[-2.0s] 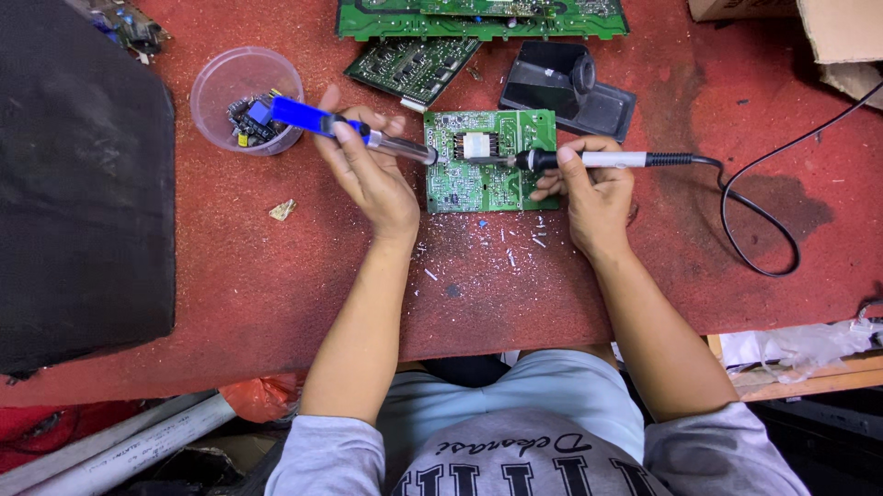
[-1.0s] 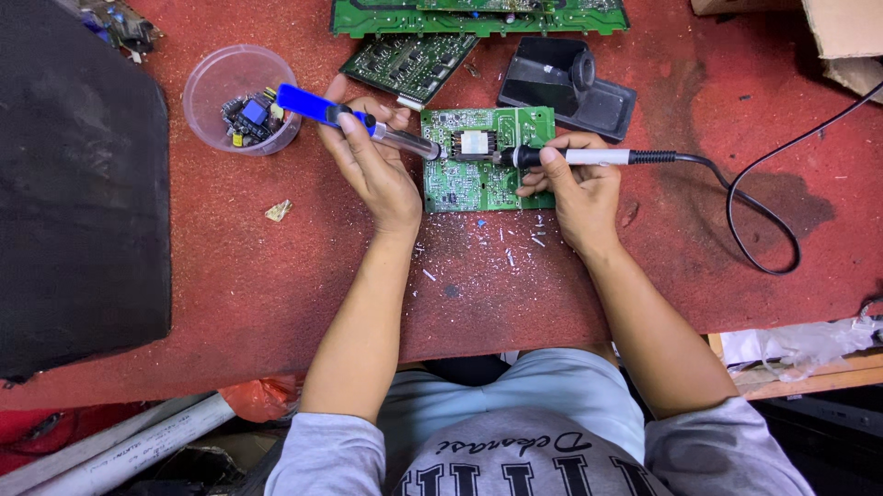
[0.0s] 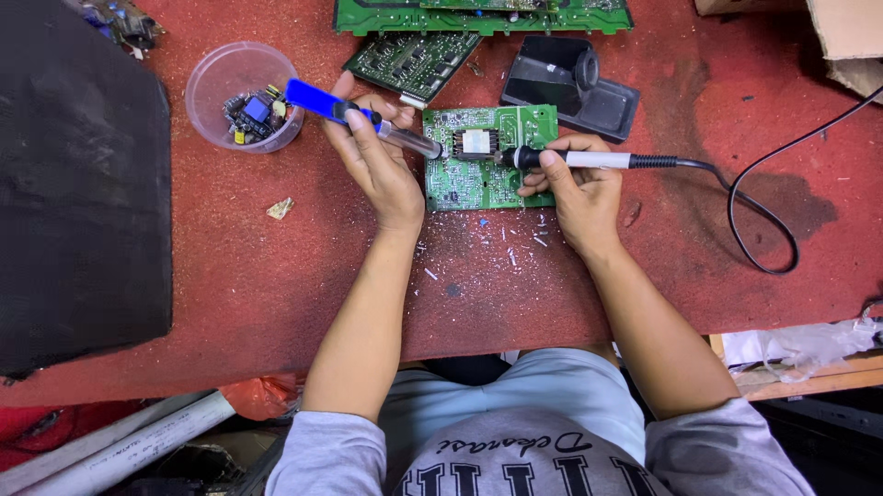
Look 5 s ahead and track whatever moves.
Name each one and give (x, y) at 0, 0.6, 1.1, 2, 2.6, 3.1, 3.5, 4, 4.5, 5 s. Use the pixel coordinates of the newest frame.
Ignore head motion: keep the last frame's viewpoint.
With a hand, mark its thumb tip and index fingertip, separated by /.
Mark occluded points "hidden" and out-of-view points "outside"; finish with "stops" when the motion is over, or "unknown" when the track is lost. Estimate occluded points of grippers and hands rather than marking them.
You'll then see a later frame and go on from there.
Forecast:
blue and silver desoldering pump: (368, 121) (367, 121) (368, 121) (366, 122) (367, 121) (376, 122) (410, 111) (328, 136) (321, 133) (339, 121)
soldering iron with white handle: (564, 158) (566, 157) (566, 156) (569, 157) (568, 158) (574, 156) (609, 148) (596, 150) (574, 157) (568, 158)
left hand: (351, 119)/(345, 82) (350, 118)/(345, 82) (350, 118)/(345, 82) (350, 118)/(343, 81) (351, 119)/(345, 82) (362, 119)/(358, 81) (425, 108)/(399, 64) (231, 136)/(317, 133) (279, 98)/(289, 99) (305, 114)/(307, 75)
right hand: (544, 155)/(553, 148) (544, 154)/(553, 147) (545, 151)/(554, 146) (549, 151)/(557, 146) (545, 153)/(556, 145) (553, 150)/(562, 144) (589, 138)/(596, 136) (578, 140)/(585, 138) (555, 151)/(562, 142) (546, 154)/(556, 146)

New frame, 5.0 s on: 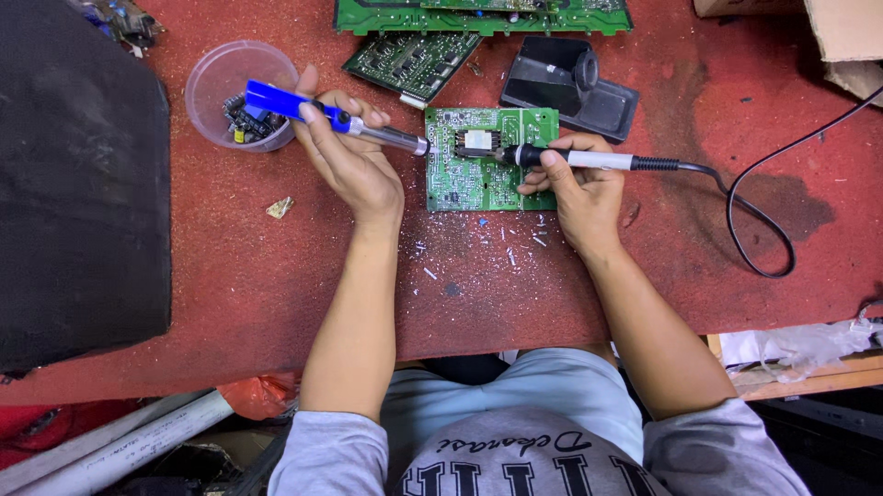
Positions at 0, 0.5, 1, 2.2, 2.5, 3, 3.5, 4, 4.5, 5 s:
blue and silver desoldering pump: (339, 120) (384, 136) (400, 139) (403, 143) (404, 142) (362, 134) (326, 126) (341, 120) (348, 119) (356, 116)
soldering iron with white handle: (567, 158) (572, 169) (542, 176) (539, 181) (539, 181) (545, 191) (581, 168) (566, 162) (563, 163) (553, 175)
left hand: (305, 113)/(308, 74) (326, 115)/(352, 79) (344, 119)/(370, 89) (346, 122)/(377, 92) (349, 120)/(377, 92) (302, 119)/(326, 84) (280, 118)/(289, 82) (308, 115)/(313, 81) (316, 113)/(322, 80) (327, 110)/(331, 76)
right hand: (546, 154)/(556, 146) (545, 168)/(553, 146) (509, 190)/(526, 160) (507, 191)/(525, 167) (506, 192)/(524, 169) (513, 202)/(528, 179) (572, 159)/(560, 149) (557, 153)/(554, 147) (554, 155)/(550, 148) (539, 170)/(538, 160)

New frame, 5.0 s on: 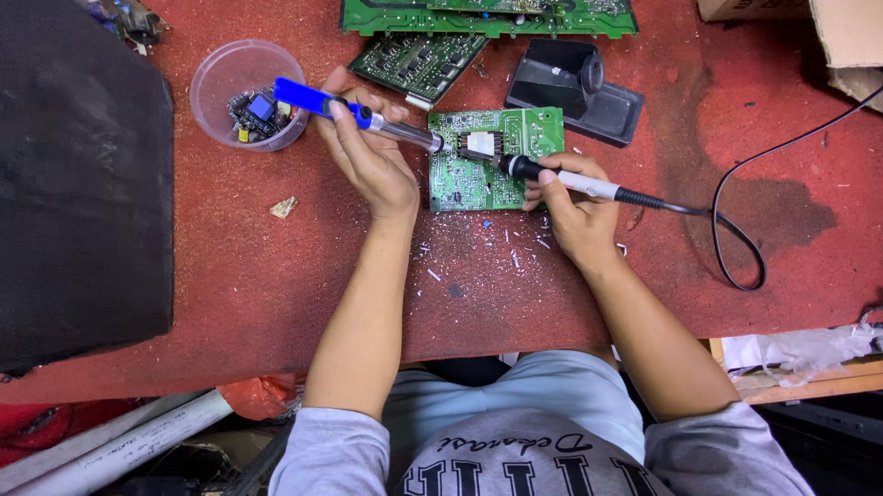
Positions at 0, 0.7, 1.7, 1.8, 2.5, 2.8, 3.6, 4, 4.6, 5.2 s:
left hand: (335, 110)/(338, 77) (339, 108)/(343, 76) (341, 107)/(345, 73) (341, 106)/(346, 73) (341, 106)/(346, 73) (342, 105)/(347, 73) (341, 106)/(345, 75) (341, 106)/(344, 73) (341, 106)/(344, 73) (352, 108)/(357, 75)

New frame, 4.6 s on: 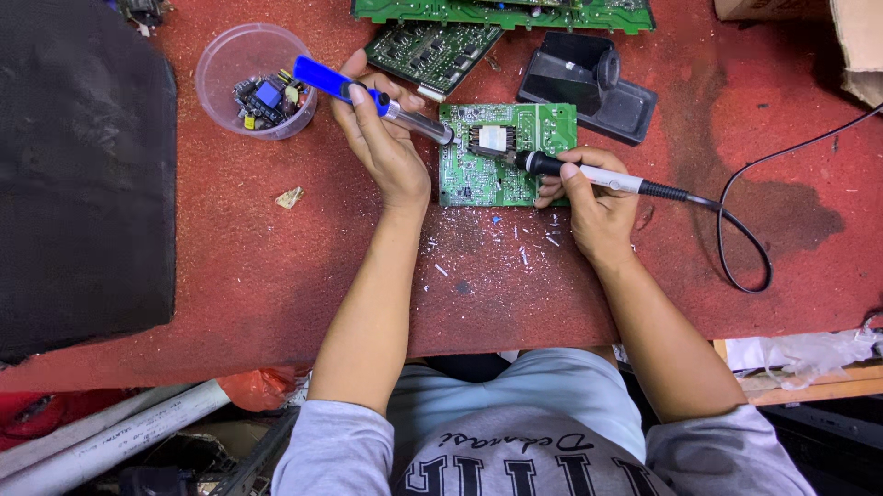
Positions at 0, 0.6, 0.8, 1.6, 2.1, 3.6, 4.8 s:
blue and silver desoldering pump: (378, 103) (387, 106) (391, 106) (387, 93) (347, 123) (392, 121) (344, 113)
soldering iron with white handle: (579, 172) (584, 171) (589, 171) (602, 167) (593, 167) (584, 167) (592, 167)
left hand: (354, 94)/(357, 61) (365, 97)/(370, 63) (370, 97)/(375, 62) (391, 81)/(366, 41) (281, 90)/(341, 102) (338, 96)/(360, 59) (296, 105)/(307, 64)
right hand: (567, 166)/(564, 157) (571, 165)/(570, 156) (576, 164)/(575, 156) (591, 157)/(589, 151) (580, 160)/(579, 152) (567, 168)/(569, 145) (593, 161)/(579, 145)

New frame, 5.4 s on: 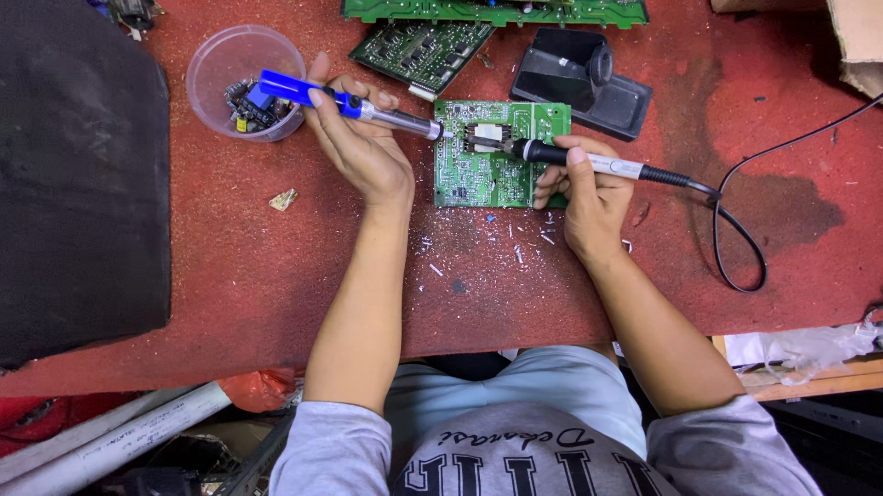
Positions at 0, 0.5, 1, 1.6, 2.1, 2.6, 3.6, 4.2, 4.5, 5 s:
blue and silver desoldering pump: (355, 107) (360, 107) (361, 105) (361, 105) (358, 105) (360, 105) (360, 105) (364, 104) (369, 104) (388, 97)
soldering iron with white handle: (581, 160) (581, 160) (578, 160) (574, 164) (579, 162) (582, 163) (579, 168) (579, 166) (580, 166) (610, 158)
left hand: (312, 98)/(319, 61) (322, 95)/(326, 60) (323, 95)/(325, 61) (325, 94)/(330, 60) (320, 95)/(324, 62) (322, 96)/(326, 62) (322, 95)/(326, 58) (326, 95)/(332, 59) (334, 95)/(339, 58) (402, 81)/(373, 49)
right hand: (577, 150)/(559, 141) (576, 150)/(559, 142) (573, 150)/(557, 141) (565, 154)/(553, 144) (572, 151)/(556, 143) (573, 151)/(558, 144) (570, 159)/(557, 147) (570, 157)/(556, 146) (570, 156)/(556, 146) (601, 146)/(585, 134)

